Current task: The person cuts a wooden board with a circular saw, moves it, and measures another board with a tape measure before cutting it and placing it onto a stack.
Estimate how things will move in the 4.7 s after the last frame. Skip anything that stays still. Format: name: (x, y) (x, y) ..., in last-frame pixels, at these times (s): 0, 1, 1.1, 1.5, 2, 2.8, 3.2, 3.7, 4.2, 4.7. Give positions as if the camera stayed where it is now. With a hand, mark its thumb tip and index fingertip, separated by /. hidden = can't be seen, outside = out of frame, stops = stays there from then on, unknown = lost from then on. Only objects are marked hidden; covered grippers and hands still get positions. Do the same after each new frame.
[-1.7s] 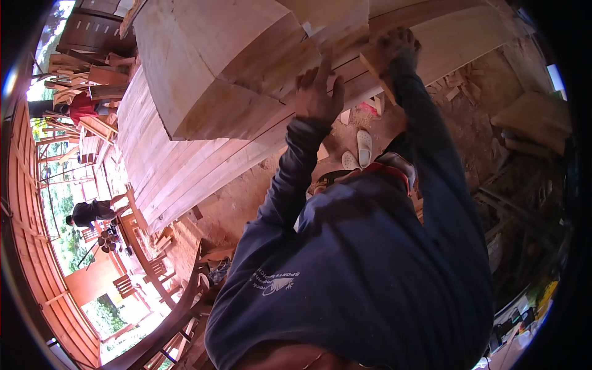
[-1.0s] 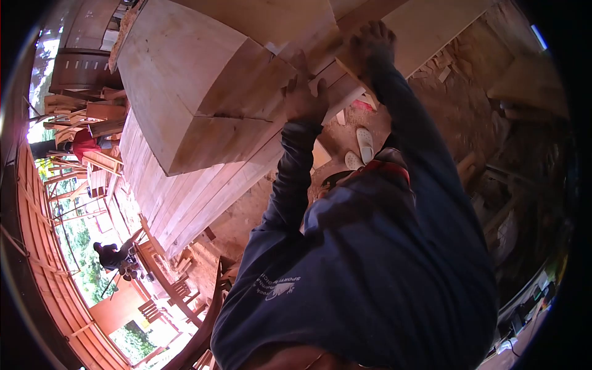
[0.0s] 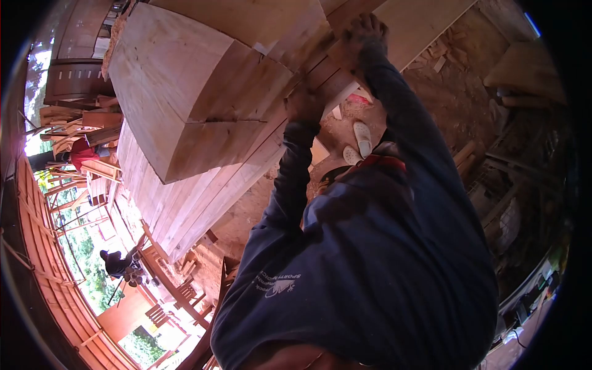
wide light wooden board: (427, 18) (411, 17) (408, 16) (417, 11) (419, 7) (418, 20) outside outside outside (431, 5)
left hand: (317, 90)/(302, 67) (324, 186)/(307, 172) (318, 184)/(302, 174) (319, 201)/(312, 193) (341, 132)/(335, 116) (368, 50)/(336, 56) (388, 9)/(364, 13) (391, 5)/(369, 10) outside/(367, 9) (384, 4)/(364, 16)
right hand: (345, 31)/(355, 19) (341, 33)/(347, 19) (339, 33)/(347, 20) (347, 34)/(352, 21) (348, 32)/(353, 16) (491, 1)/(489, 1) outside outside unknown

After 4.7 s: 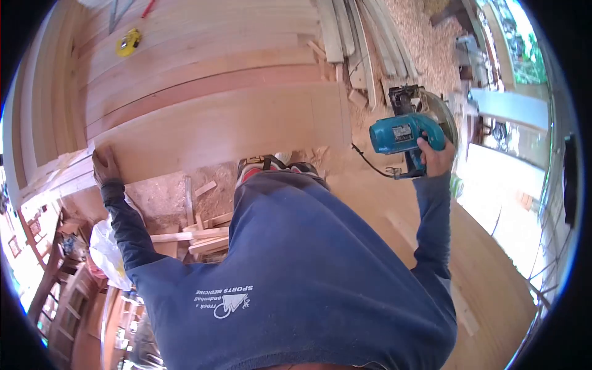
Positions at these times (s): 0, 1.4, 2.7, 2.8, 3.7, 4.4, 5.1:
wide light wooden board: (227, 125) (230, 139) (232, 140) (232, 141) (228, 141) stops
teal circular saw: (413, 131) (355, 201) (357, 199) (356, 200) (358, 199) (356, 196) (357, 194)
left hand: (108, 148)/(95, 151) (344, 142)/(342, 101) (352, 153)/(344, 102) (352, 155)/(344, 103) (352, 150)/(345, 98) (353, 146)/(346, 101) (354, 143)/(347, 104)
right hand: (420, 140)/(424, 133) (360, 224)/(366, 224) (361, 222)/(368, 221) (361, 223)/(368, 221) (362, 222)/(368, 223) (361, 220)/(368, 218) (362, 217)/(368, 218)

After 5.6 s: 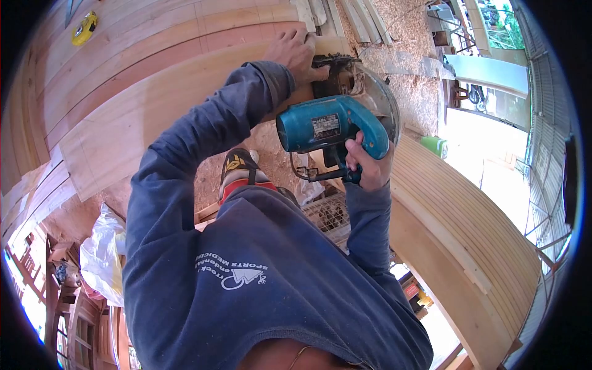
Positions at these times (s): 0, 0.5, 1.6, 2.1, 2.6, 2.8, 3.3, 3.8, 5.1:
wide light wooden board: (180, 97) (178, 98) (178, 101) (177, 98) (178, 99) (178, 99) (160, 112) (248, 97) (182, 68)
teal circular saw: (338, 120) (338, 112) (342, 94) (341, 83) (340, 73) (339, 68) (343, 58) (436, 158) (419, 137)
left hand: (325, 68)/(310, 38) (325, 61)/(311, 38) (328, 49)/(311, 37) (328, 41)/(307, 26) (326, 33)/(304, 20) (326, 29)/(302, 17) (292, 16)/(278, 25) (319, 50)/(307, 37) (73, 167)/(83, 173)
right hand: (350, 141)/(358, 143) (351, 132)/(358, 134) (355, 113)/(363, 114) (356, 101)/(362, 102) (354, 91)/(361, 92) (354, 86)/(361, 86) (352, 82)/(356, 76) (426, 177)/(431, 170) (423, 155)/(426, 146)

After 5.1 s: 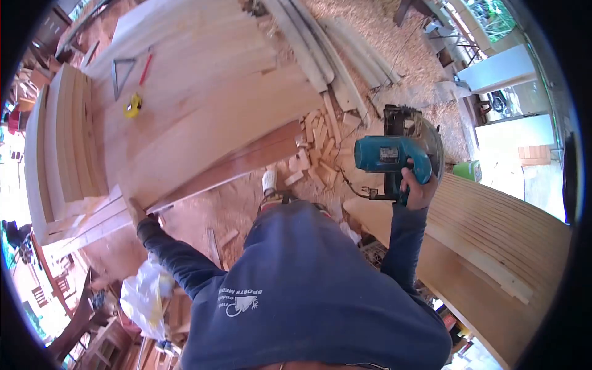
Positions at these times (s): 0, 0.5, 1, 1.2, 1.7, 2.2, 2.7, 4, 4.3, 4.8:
wide light wooden board: (220, 134) (199, 137) (206, 138) (206, 138) (203, 148) (202, 148) (201, 146) (203, 146) (206, 150) (204, 154)
teal circular saw: (401, 154) (320, 139) (318, 166) (318, 167) (307, 166) (302, 165) (303, 164) stops
left hand: (133, 200)/(141, 208) (239, 96)/(231, 91) (266, 95)/(251, 89) (267, 96)/(252, 89) (262, 93)/(251, 91) (260, 93)/(253, 95) (263, 93)/(257, 91) (290, 124)/(279, 92) (289, 123)/(276, 94) (290, 124)/(276, 99)
right hand: (407, 169)/(411, 160) (330, 154)/(334, 144) (319, 183)/(323, 171) (319, 183)/(323, 172) (315, 184)/(318, 179) (312, 183)/(315, 178) (312, 182)/(315, 178) (318, 176)/(322, 172) stops

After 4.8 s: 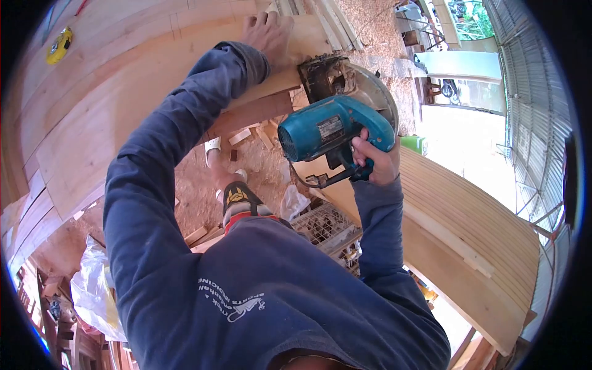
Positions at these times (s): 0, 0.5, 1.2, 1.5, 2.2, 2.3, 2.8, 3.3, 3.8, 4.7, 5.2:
wide light wooden board: (155, 92) (150, 96) (157, 100) (165, 93) (169, 99) (168, 100) (174, 105) (172, 101) (172, 107) (171, 134) (175, 144)
left hand: (301, 59)/(287, 23) (314, 71)/(287, 27) (314, 71)/(294, 31) (314, 73)/(292, 31) (315, 73)/(294, 34) (315, 73)/(294, 33) (315, 71)/(293, 38) (314, 69)/(289, 36) (317, 69)/(291, 46) (317, 72)/(292, 62) (318, 73)/(295, 65)

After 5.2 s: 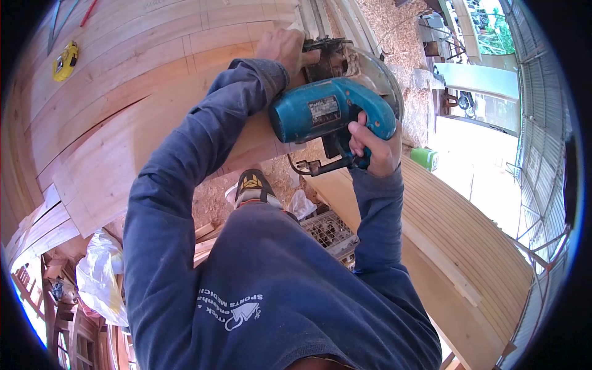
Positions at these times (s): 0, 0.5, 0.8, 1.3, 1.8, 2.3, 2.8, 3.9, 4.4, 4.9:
wide light wooden board: (168, 120) (170, 129) (171, 135) (179, 152) (172, 192) (215, 158) (219, 160) (220, 142) (190, 160) (161, 167)
teal circular saw: (339, 106) (340, 109) (343, 110) (359, 113) (441, 120) (491, 158) (434, 4) outside outside outside
left hand: (320, 57)/(297, 49) (316, 54)/(298, 34) (317, 55)/(295, 35) (314, 59)/(292, 41) (304, 65)/(296, 56) (318, 80)/(307, 60) (207, 133)/(151, 139) (175, 130)/(124, 142) (93, 225)/(70, 226) (80, 256)/(79, 249)
right hand: (353, 124)/(360, 124) (352, 125)/(360, 123) (353, 124)/(359, 124) (352, 123)/(360, 125) (385, 128)/(387, 110) (459, 153)/(465, 142) (414, 18)/outside (231, 17)/(222, 9) (337, 66)/(338, 64) (332, 59)/(339, 67)

